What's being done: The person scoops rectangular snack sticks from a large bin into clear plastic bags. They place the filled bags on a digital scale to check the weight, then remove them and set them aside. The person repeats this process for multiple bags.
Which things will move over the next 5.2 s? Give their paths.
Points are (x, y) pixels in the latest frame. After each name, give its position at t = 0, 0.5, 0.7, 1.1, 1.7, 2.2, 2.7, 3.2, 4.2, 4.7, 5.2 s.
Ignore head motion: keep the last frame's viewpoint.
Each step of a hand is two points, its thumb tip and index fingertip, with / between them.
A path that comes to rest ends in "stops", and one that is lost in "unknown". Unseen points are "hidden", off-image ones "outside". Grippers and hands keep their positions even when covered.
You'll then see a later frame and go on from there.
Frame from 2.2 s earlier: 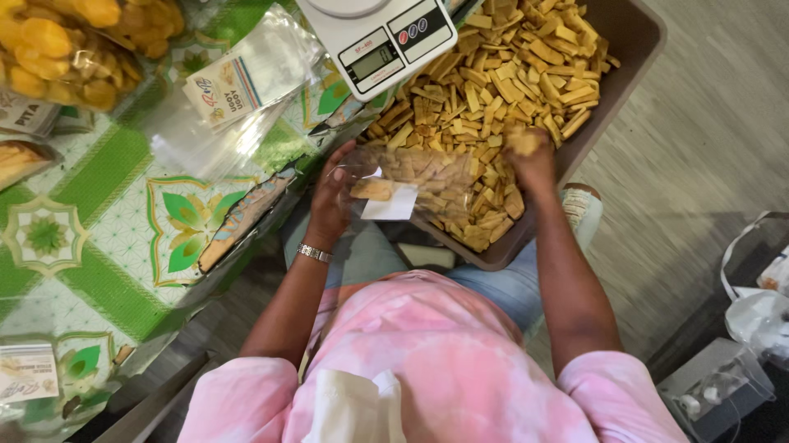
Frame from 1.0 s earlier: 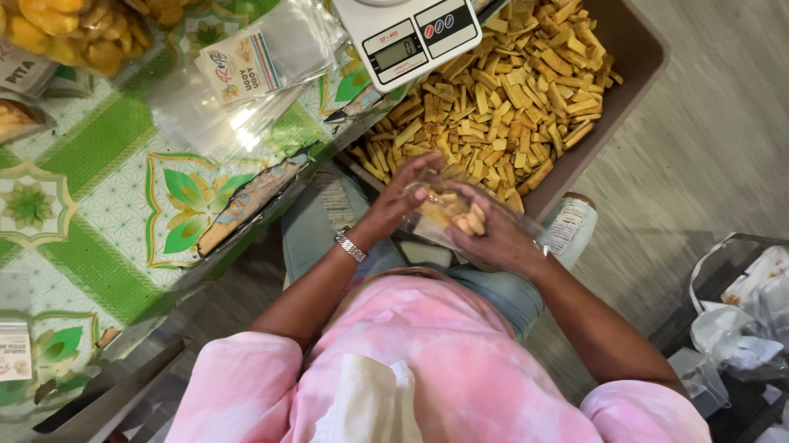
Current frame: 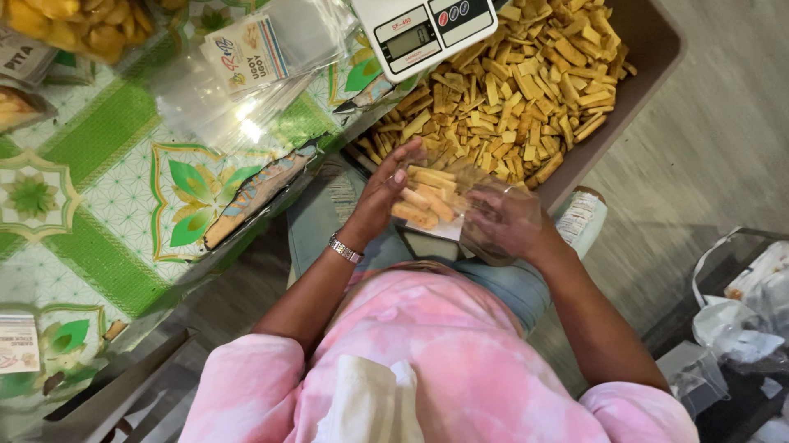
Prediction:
clear plastic bag with label: (454, 207) (455, 211) (455, 213) (451, 211) (368, 218) (361, 227) stops
handful of yellow snack sticks: (428, 201) (427, 204) (424, 206) (423, 202) (339, 210) (331, 217) stops
handful of yellow snack sticks: hidden hidden hidden hidden hidden hidden (455, 164) (439, 187) (429, 172) (439, 130) (445, 120)
left hand: (403, 172)/(419, 143) (402, 179)/(419, 154) (411, 190)/(421, 156) (406, 189)/(417, 155) (300, 200)/(319, 172) (290, 205)/(316, 178) (286, 209)/(312, 181) (289, 210)/(313, 181) (293, 210)/(315, 181) stops
right hand: (471, 213)/(471, 196) (456, 206)/(447, 194) (443, 213)/(440, 205) (449, 215)/(439, 213) (458, 170)/(455, 159) (470, 166)/(463, 162) (455, 177)/(453, 162) (446, 201)/(442, 171) (421, 179)/(434, 165) (430, 148)/(438, 118) (433, 141)/(444, 120)

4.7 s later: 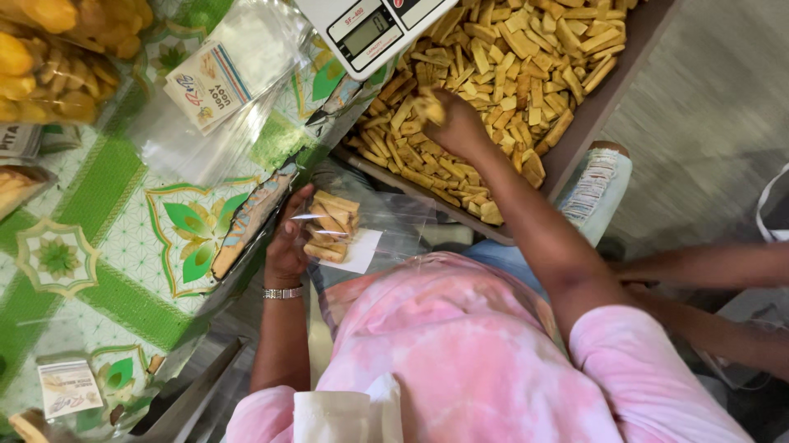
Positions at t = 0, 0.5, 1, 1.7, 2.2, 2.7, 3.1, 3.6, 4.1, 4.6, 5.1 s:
clear plastic bag with label: (361, 231) (363, 231) (367, 227) (367, 223) (371, 224) (376, 222) (375, 222) (392, 196) (396, 184) (400, 174) (412, 142)
handful of yellow snack sticks: (332, 226) (332, 226) (336, 223) (337, 218) (341, 218) (347, 216) (346, 215) (359, 187) (361, 178) (363, 169) (375, 145)
handful of yellow snack sticks: (430, 108) (435, 97) (420, 145) (548, 99) (496, 144) (527, 104) (547, 99) (515, 103) (509, 108) (504, 109) (492, 119)
left hand: (289, 225)/(311, 189) (292, 223)/(313, 188) (295, 219)/(317, 185) (292, 214)/(316, 179) (300, 214)/(322, 181) (304, 210)/(327, 176) (303, 210)/(323, 177) (319, 175)/(341, 141) (322, 161)/(345, 128) (322, 154)/(346, 121) (326, 136)/(345, 98)
right hand: (424, 130)/(429, 95) (426, 122)/(435, 96) (412, 162)/(418, 128) (534, 118)/(541, 100) (494, 162)/(483, 144) (514, 122)/(536, 90) (524, 117)/(542, 90) (502, 123)/(503, 88) (497, 134)/(506, 89) (493, 125)/(502, 82) (488, 142)/(494, 97)

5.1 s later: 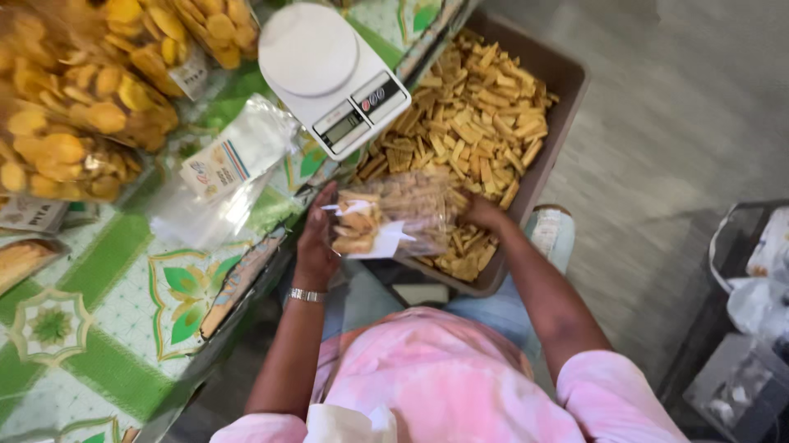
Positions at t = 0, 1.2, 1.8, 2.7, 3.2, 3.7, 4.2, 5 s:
clear plastic bag with label: (388, 219) (396, 219) (418, 232) (438, 259) (437, 259) (436, 261) (430, 257) (423, 256)
handful of yellow snack sticks: (357, 223) (363, 222) (385, 232) hidden hidden hidden hidden hidden
handful of yellow snack sticks: (457, 206) (473, 214) (460, 228) (422, 255) (419, 260) (426, 260) (410, 262) (398, 255)
left hand: (318, 214)/(334, 188) (337, 222)/(338, 190) (367, 232)/(372, 198) (381, 232)/(394, 204) (386, 246)/(394, 210) (398, 261)/(403, 218) (375, 239)/(388, 206) (376, 234)/(383, 209)
right hand: (456, 224)/(457, 188) (474, 226)/(468, 207) (472, 230)/(457, 229) (447, 261)/(438, 234) (448, 243)/(432, 229) (445, 233)/(424, 228) (438, 240)/(418, 226) (419, 283)/(414, 256)

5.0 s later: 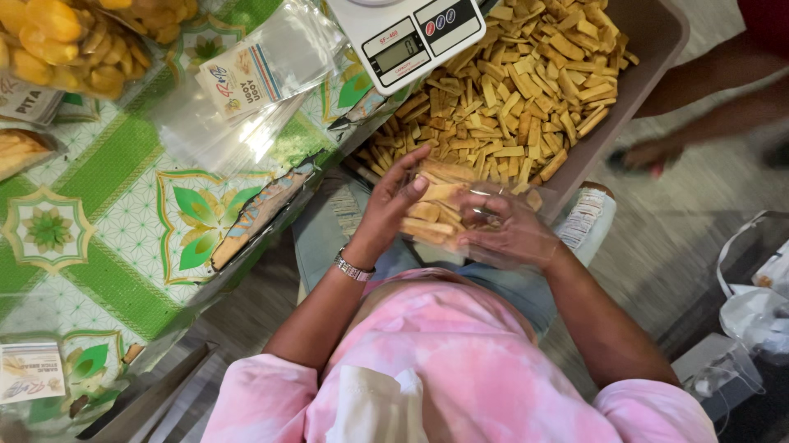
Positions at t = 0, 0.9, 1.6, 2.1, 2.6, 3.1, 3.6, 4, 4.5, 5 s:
clear plastic bag with label: (469, 212) (472, 209) (464, 210) (457, 206) (462, 213) (392, 214) (391, 215) (389, 216) (409, 197) (418, 190)
handful of yellow snack sticks: (440, 206) (443, 205) (433, 204) (426, 202) (425, 206) (361, 212) (358, 212) (358, 213) (376, 198) (384, 190)
handful of yellow snack sticks: hidden hidden hidden hidden hidden hidden hidden (494, 126) (519, 147) (523, 165)
left hand: (424, 180)/(429, 150) (430, 194)/(429, 157) (401, 170)/(422, 151) (394, 166)/(415, 149) (412, 194)/(417, 155) (336, 198)/(347, 175) (332, 197)/(345, 174) (334, 196)/(345, 172) (354, 180)/(361, 161) (366, 174)/(369, 151)
right hand: (458, 240)/(454, 209) (472, 200)/(473, 187) (486, 243)/(477, 215) (467, 240)/(454, 220) (457, 221)/(451, 214) (486, 130)/(483, 115) (482, 136)/(476, 108) (477, 154)/(474, 115) (511, 159)/(505, 145) (518, 187)/(519, 158)

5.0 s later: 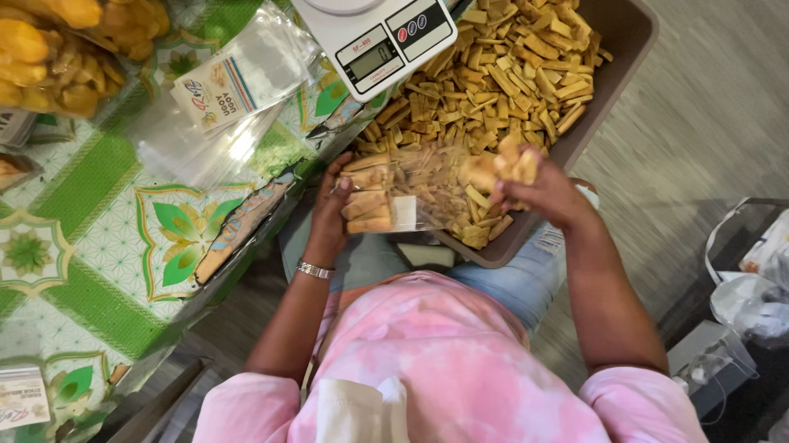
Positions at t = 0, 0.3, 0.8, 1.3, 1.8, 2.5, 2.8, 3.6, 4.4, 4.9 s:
clear plastic bag with label: (401, 193) (430, 198) (441, 209) (444, 210) (451, 210) (458, 217) (458, 216) (448, 206) (452, 207) (465, 217)
handful of yellow snack sticks: (367, 194) (388, 198) hidden hidden hidden hidden hidden hidden hidden hidden
handful of yellow snack sticks: (503, 166) (476, 194) (471, 217) (472, 208) (472, 208) (466, 210) (466, 207) (450, 202) (437, 203) (439, 206)
left hand: (348, 179)/(351, 156) (367, 197)/(373, 157) (378, 197)/(389, 153) (384, 182)/(398, 149) (394, 188)/(409, 146) (415, 206)/(424, 161) (415, 211)/(420, 160) (385, 174)/(404, 150) (394, 169)/(417, 152) (423, 197)/(432, 158)
right hand: (498, 187)/(499, 159) (480, 208)/(465, 188) (469, 232)/(452, 209) (467, 222)/(463, 197) (473, 225)/(458, 193) (474, 205)/(472, 194) (482, 217)/(485, 200) (513, 186)/(477, 183) (490, 218)/(470, 188) (479, 220)/(472, 200)

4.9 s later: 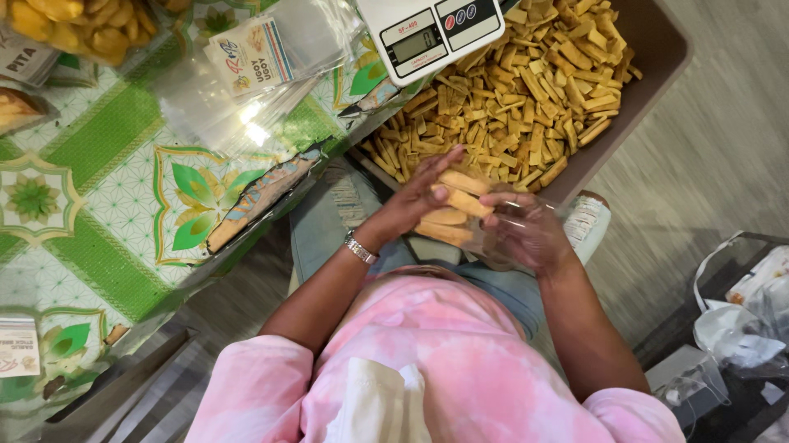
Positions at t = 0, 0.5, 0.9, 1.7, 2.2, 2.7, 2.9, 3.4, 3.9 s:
clear plastic bag with label: (481, 215) (476, 209) (473, 214) (480, 225) (465, 198) (483, 204) (474, 204) (485, 196) (486, 207)
left hand: (444, 191)/(454, 153) (431, 198)/(452, 147) (426, 215)/(439, 152) (439, 250)/(447, 178) (416, 143)/(448, 141) (429, 158)/(449, 144) (440, 157)/(456, 142) (437, 151)/(454, 141) (450, 165)/(461, 148)
right hand: (494, 221)/(489, 200) (477, 227)/(472, 222) (470, 220)/(464, 226) (482, 222)/(483, 223) (493, 205)/(482, 220) (467, 210)/(472, 184) (470, 222)/(470, 202) (482, 208)/(482, 183) (480, 214)/(490, 198)

